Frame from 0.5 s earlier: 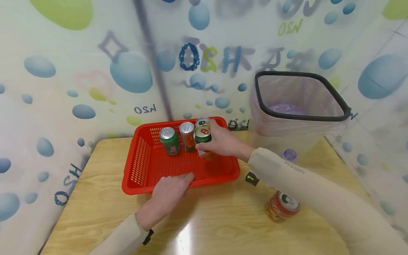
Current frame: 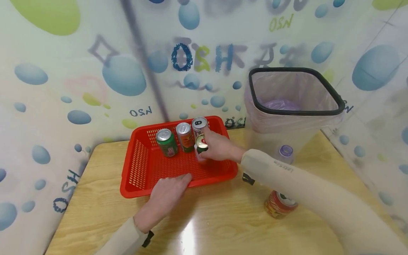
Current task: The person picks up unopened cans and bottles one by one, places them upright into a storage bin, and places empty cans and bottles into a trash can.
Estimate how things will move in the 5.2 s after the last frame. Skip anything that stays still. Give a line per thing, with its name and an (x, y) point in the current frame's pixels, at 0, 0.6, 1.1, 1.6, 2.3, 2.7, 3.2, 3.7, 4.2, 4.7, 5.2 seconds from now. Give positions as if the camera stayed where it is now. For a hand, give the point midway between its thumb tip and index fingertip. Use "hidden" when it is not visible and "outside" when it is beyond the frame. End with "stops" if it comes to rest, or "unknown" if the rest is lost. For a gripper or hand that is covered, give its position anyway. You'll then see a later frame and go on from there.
clear plastic bottle with purple cap: (284, 156) (284, 156) (284, 156) (284, 156) (284, 156) (284, 156) (284, 156) (284, 156) (276, 166) (275, 162) (292, 143)
right hand: (196, 143) (200, 149) (200, 150) (201, 150) (209, 139) (232, 139) (265, 140) (274, 148) (273, 154) (272, 153) (301, 135)

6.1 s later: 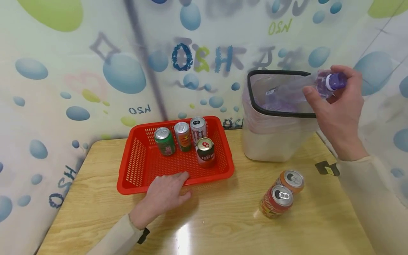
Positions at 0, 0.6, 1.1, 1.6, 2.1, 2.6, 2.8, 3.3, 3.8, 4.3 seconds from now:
white trash can with black rim: (285, 118) (285, 118) (285, 118) (281, 120) (273, 122) stops
orange Fanta can: (289, 183) (289, 183) (289, 183) (289, 183) (289, 183) (289, 183) (289, 183) (289, 183) (287, 182) (296, 176)
left hand: (185, 187) (186, 186) (187, 186) (202, 164) (236, 121) (246, 120) stops
right hand: (314, 77) (299, 85) (327, 92) (317, 107) (307, 105) (333, 110) (327, 129) (299, 174) (285, 180) (296, 172)

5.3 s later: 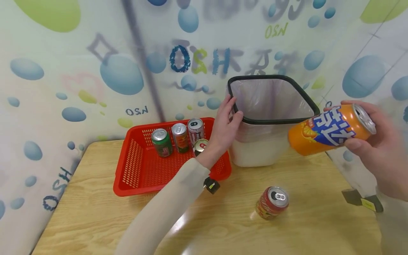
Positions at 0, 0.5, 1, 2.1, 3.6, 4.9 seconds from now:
orange Fanta can: (331, 130) (315, 106) (301, 85) hidden hidden hidden

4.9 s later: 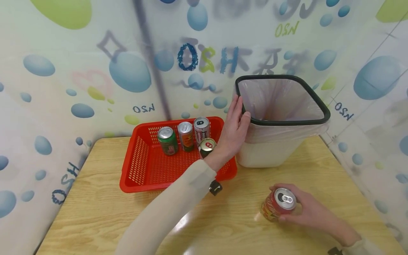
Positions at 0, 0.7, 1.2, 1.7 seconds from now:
red and yellow Coca-Cola can: (279, 204) (316, 177) (325, 142) (338, 94)
right hand: (273, 201) (314, 173) unknown

